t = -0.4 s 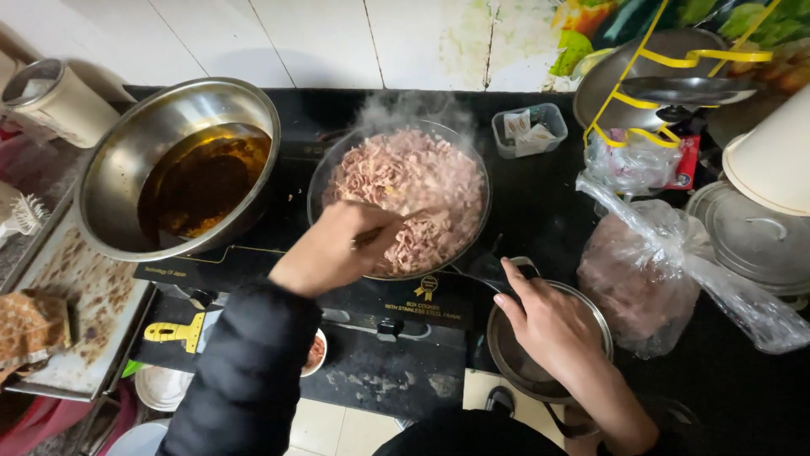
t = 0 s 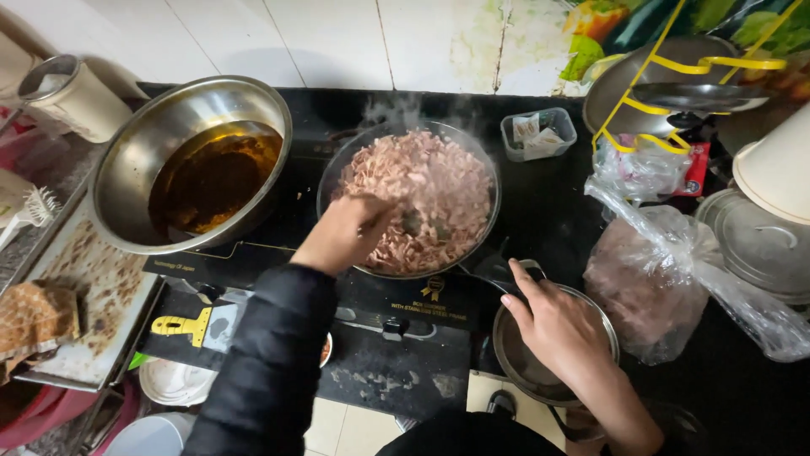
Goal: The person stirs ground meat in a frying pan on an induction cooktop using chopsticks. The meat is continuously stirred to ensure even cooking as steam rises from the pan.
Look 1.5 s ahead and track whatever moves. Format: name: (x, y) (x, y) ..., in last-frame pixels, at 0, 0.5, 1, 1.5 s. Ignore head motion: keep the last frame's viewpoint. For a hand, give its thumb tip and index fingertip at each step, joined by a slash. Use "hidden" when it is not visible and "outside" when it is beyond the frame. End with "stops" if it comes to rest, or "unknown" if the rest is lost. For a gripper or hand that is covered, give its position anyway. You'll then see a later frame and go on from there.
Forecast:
metal stirring utensil: (390, 224) (364, 245) (317, 221) (338, 253)
left hand: (398, 217)/(408, 220) (388, 250)/(395, 261) (348, 218)/(350, 229) (378, 247)/(347, 272)

